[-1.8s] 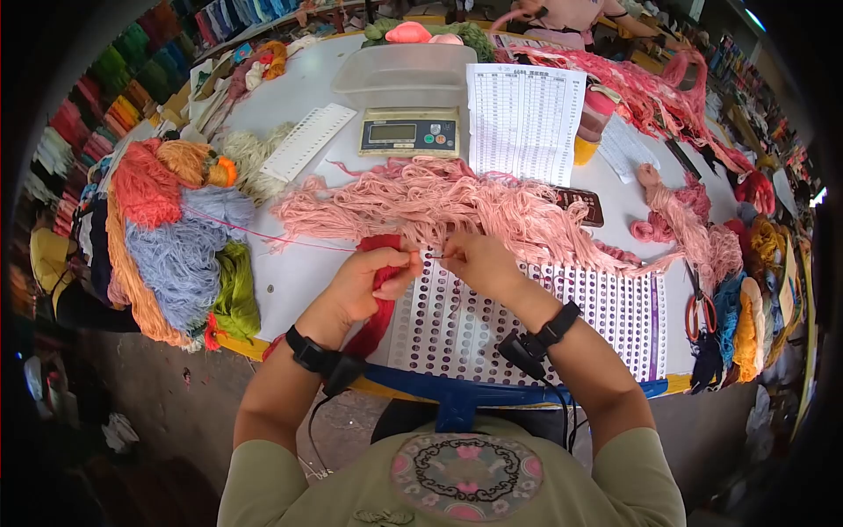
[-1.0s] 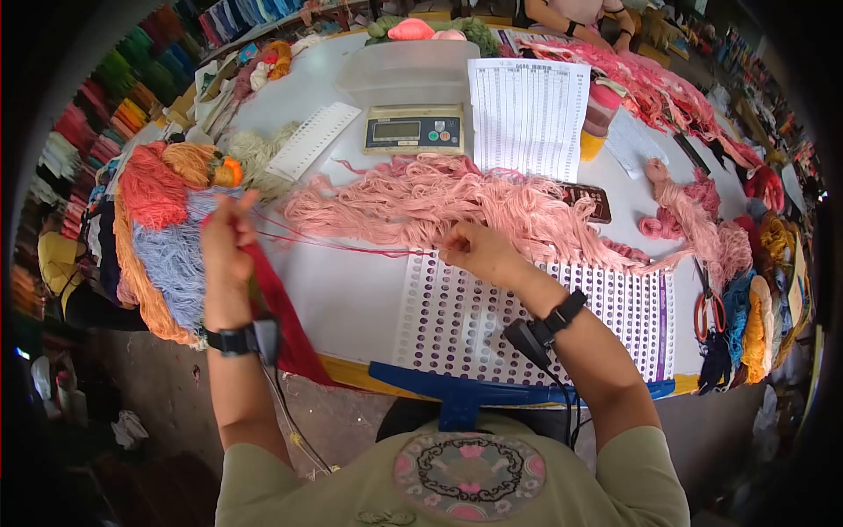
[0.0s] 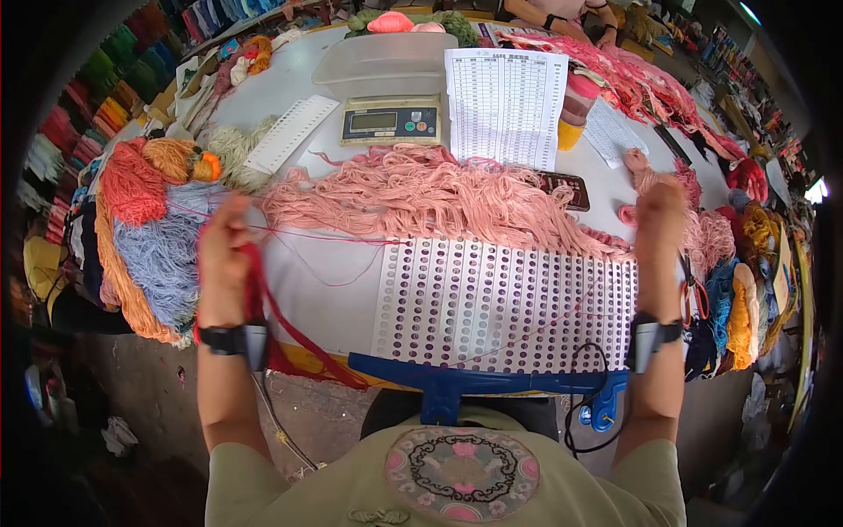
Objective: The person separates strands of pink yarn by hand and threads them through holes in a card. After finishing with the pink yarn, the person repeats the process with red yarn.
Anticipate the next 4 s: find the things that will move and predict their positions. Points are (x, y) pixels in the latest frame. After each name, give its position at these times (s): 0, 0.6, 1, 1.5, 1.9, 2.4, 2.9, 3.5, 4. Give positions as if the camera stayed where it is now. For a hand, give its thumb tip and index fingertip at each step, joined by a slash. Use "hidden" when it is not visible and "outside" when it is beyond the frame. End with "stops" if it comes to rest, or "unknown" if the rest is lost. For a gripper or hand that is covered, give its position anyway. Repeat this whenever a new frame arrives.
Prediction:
red yarn skein: (256, 279) (380, 241) (355, 238) (344, 267) (290, 257) (386, 262) (339, 275) (376, 252) (382, 261)
left hand: (230, 202)/(236, 197) (420, 239)/(417, 246) (395, 233)/(400, 236) (373, 217)/(370, 236) (272, 183)/(299, 177) (379, 189)/(412, 177) (358, 200)/(368, 202) (442, 245)/(439, 250) (422, 247)/(441, 235)
right hand: (646, 189)/(646, 196) (436, 237)/(440, 226) (437, 240)/(443, 231) (431, 247)/(433, 233) (412, 248)/(414, 234) (462, 218)/(455, 219) (578, 213)/(576, 206) (452, 240)/(456, 236) (448, 244)/(450, 239)

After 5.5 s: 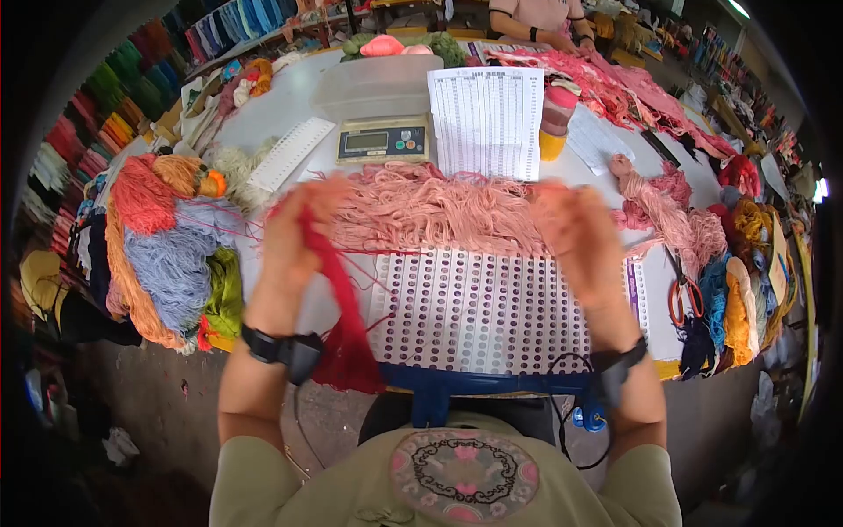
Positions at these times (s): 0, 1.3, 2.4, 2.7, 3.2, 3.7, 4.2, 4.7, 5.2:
red yarn skein: (337, 279) (393, 256) (385, 245) (433, 257) (427, 261) (339, 263) (391, 245) (396, 248) (397, 258)
left hand: (304, 188)/(314, 184) (414, 230)/(419, 233) (371, 169)/(416, 169) (439, 188)/(469, 182) (408, 168)/(428, 159) (357, 197)/(360, 198) (457, 255)/(444, 250) (461, 250)/(460, 253) (470, 261)/(478, 262)
right hand: (587, 196)/(575, 195) (461, 250)/(463, 245) (422, 228)/(419, 214) (457, 242)/(457, 235) (542, 206)/(532, 206) (605, 226)/(600, 218) (473, 251)/(473, 247) (473, 247)/(479, 237) (468, 252)/(471, 238)

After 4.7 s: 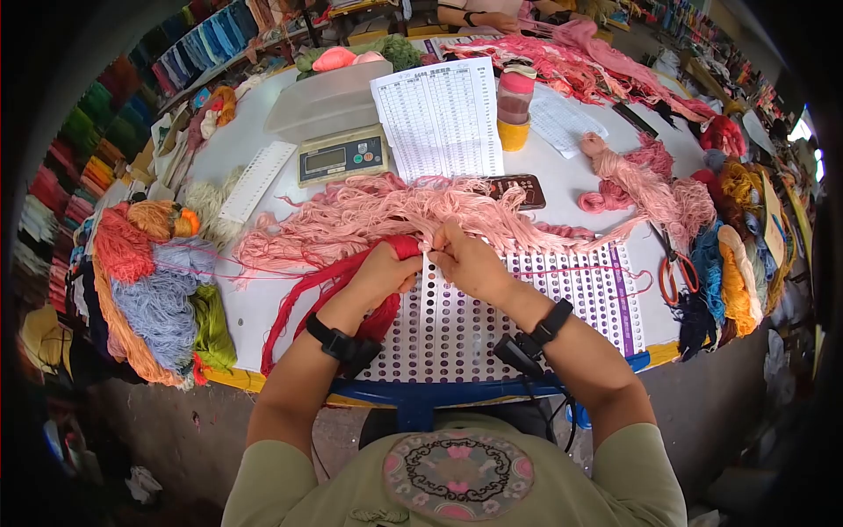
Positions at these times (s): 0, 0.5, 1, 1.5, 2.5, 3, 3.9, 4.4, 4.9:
red yarn skein: (358, 267) (359, 279) (233, 287) (178, 248) (405, 319) (393, 315) (339, 272) (351, 271) (339, 273)
left hand: (424, 260)/(423, 264) (431, 272)/(442, 272) (181, 191)/(188, 194) (86, 120)/(119, 92) (398, 268)/(443, 247) (361, 250)/(393, 228) (429, 263)/(429, 272) (442, 261)/(444, 266) (420, 255)/(424, 256)
right hand: (436, 256)/(442, 244) (431, 262)/(433, 247) (434, 277)/(438, 261) (412, 265)/(413, 249) (434, 301)/(434, 292) (485, 265)/(479, 268) (464, 227)/(463, 229) (453, 256)/(457, 242) (454, 262)/(456, 233)

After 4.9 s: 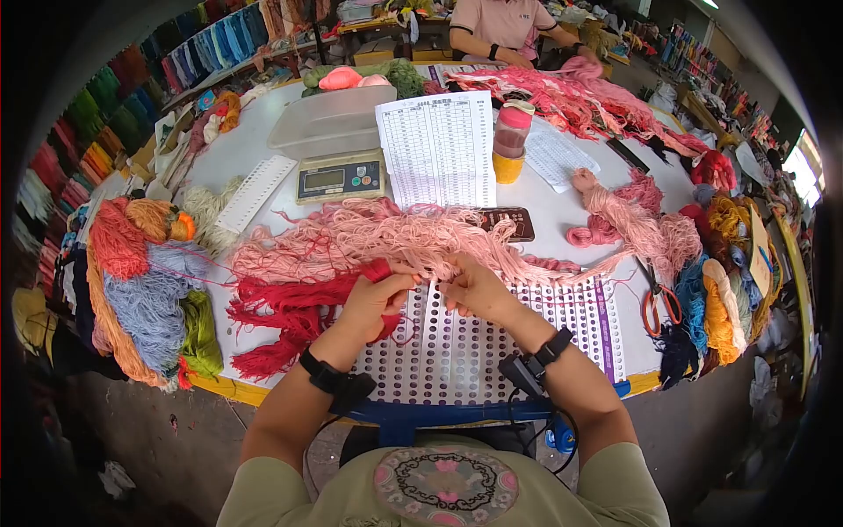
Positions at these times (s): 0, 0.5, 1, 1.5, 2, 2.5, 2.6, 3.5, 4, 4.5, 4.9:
red yarn skein: (332, 292) (332, 296) (290, 307) (329, 312) (324, 313) (325, 313) (325, 313) (328, 314) (317, 297) (337, 290) (346, 287)
left hand: (411, 281)/(415, 282) (421, 292)/(413, 297) (269, 240)/(286, 239) (417, 280)/(439, 268) (406, 280)/(432, 269) (415, 282)/(437, 270) (415, 283)/(437, 269) (412, 279)/(441, 270) (253, 246)/(267, 236) (441, 292)/(435, 296) (448, 292)/(429, 292)
right hand: (443, 289)/(446, 262) (443, 283)/(443, 265) (435, 281)/(436, 265) (420, 304)/(418, 301) (421, 302)/(421, 300) (422, 302)/(422, 299) (423, 305)/(423, 301) (439, 299)/(439, 301) (640, 246)/(637, 258) (467, 286)/(465, 286) (459, 288)/(460, 283)

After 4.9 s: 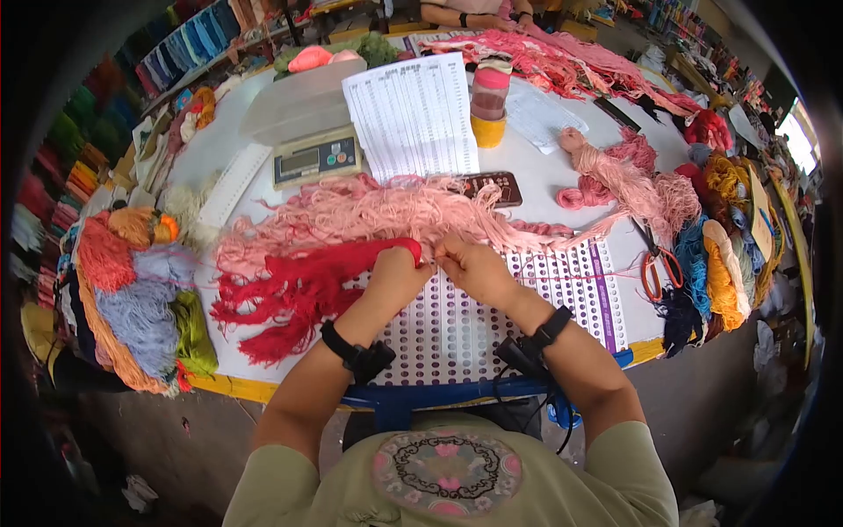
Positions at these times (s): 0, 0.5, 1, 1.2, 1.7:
left hand: (432, 266)/(413, 267) (430, 260)/(431, 264) (416, 260)/(426, 253) (438, 272)/(449, 263) (379, 256)/(372, 265)
right hand: (443, 261)/(444, 255) (444, 259)/(448, 251) (444, 266)/(446, 256) (440, 255)/(439, 243) (435, 276)/(436, 266)

